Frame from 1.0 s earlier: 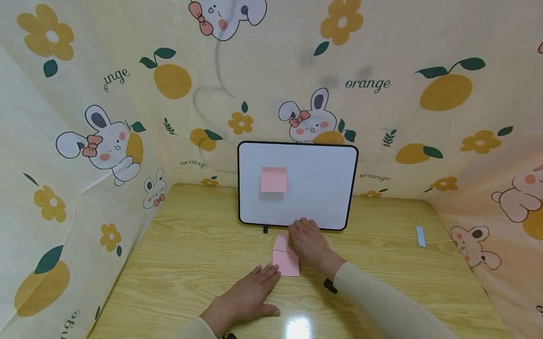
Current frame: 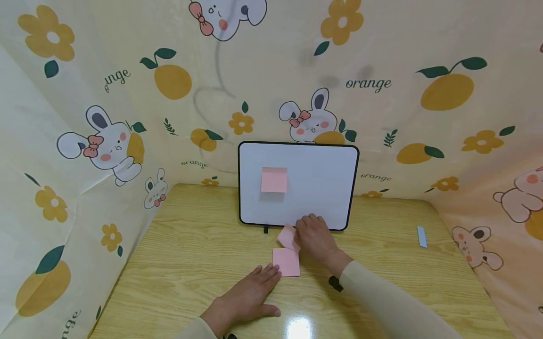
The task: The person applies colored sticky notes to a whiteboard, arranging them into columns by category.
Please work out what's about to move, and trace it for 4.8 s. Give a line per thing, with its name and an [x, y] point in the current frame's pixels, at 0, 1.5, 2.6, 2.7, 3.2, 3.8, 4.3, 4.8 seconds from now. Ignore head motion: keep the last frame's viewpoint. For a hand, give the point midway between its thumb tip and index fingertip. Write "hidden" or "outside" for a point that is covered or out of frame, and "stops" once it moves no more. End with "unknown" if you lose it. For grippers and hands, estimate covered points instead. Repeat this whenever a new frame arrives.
pink square sticky note: [288, 237] [269, 200] [268, 206] [268, 206] [271, 207] [277, 214] [273, 203] [273, 203]
right hand: [305, 231] [281, 209] [277, 212] [280, 212] [285, 215] [285, 216] [282, 215] [286, 212]

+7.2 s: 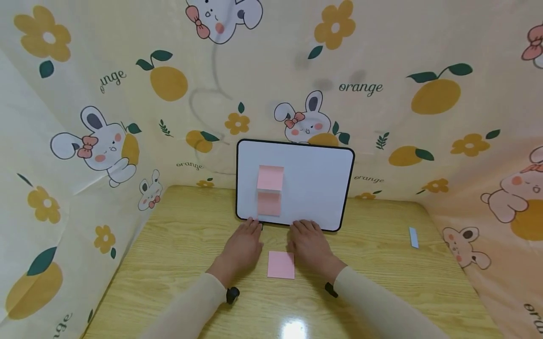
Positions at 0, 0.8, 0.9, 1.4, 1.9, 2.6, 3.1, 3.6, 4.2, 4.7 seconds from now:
pink sticky note pad: [281, 265] [283, 263] [283, 263] [261, 258] [252, 255] [252, 254] [252, 254] [252, 254] [255, 255] [249, 250]
narrow blue sticky note pad: [413, 237] [413, 237] [413, 237] [413, 237] [414, 235] [375, 235] [346, 247] [310, 255] [298, 256] [298, 257]
left hand: [267, 234] [293, 278] [292, 277] [269, 269] [260, 266] unknown
right hand: [296, 233] [357, 237] [364, 238] [398, 240] [413, 242] [375, 248] [343, 258] [313, 268] [303, 268] [303, 265]

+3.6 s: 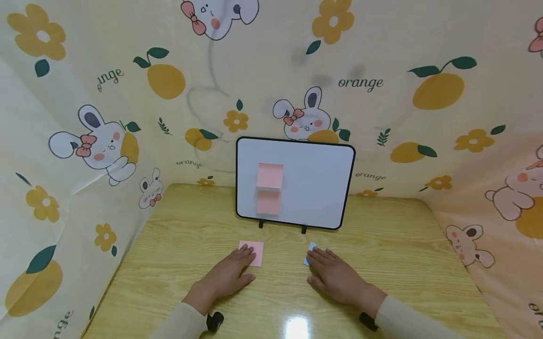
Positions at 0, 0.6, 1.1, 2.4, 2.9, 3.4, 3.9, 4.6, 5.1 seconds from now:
narrow blue sticky note pad: [310, 253] [297, 255] stops
left hand: [260, 264] [263, 263] [290, 262] unknown
right hand: [313, 266] [303, 266] [303, 263] [299, 266] [300, 265] [302, 263] [304, 260] [305, 256] [305, 255]

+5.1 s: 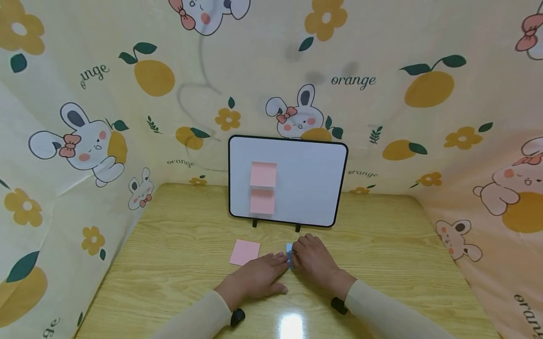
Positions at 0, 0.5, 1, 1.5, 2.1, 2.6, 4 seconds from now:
narrow blue sticky note: [289, 249] [292, 245] [293, 237] [307, 204] [307, 173] stops
right hand: [299, 253] [302, 239] [305, 231] [315, 203] [319, 178] [319, 177] [315, 183]

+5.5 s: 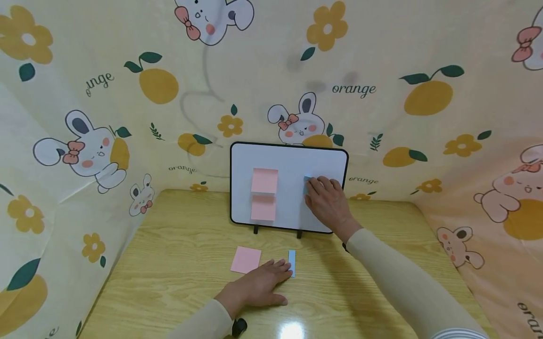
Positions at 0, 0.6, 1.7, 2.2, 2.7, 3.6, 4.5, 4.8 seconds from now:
right hand: [311, 188] [310, 189] [311, 193] [308, 200] unknown

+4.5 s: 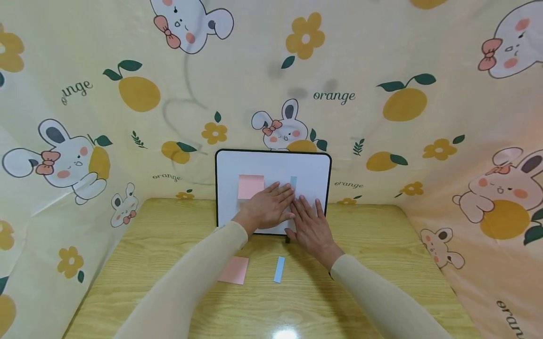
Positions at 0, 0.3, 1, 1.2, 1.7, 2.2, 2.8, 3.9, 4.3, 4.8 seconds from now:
left hand: [299, 205] [296, 216] [279, 271] [283, 276] [282, 281] [284, 280] unknown
right hand: [294, 216] [299, 222] [298, 250] [293, 261] [287, 271] [289, 280] [286, 283] [290, 277] stops

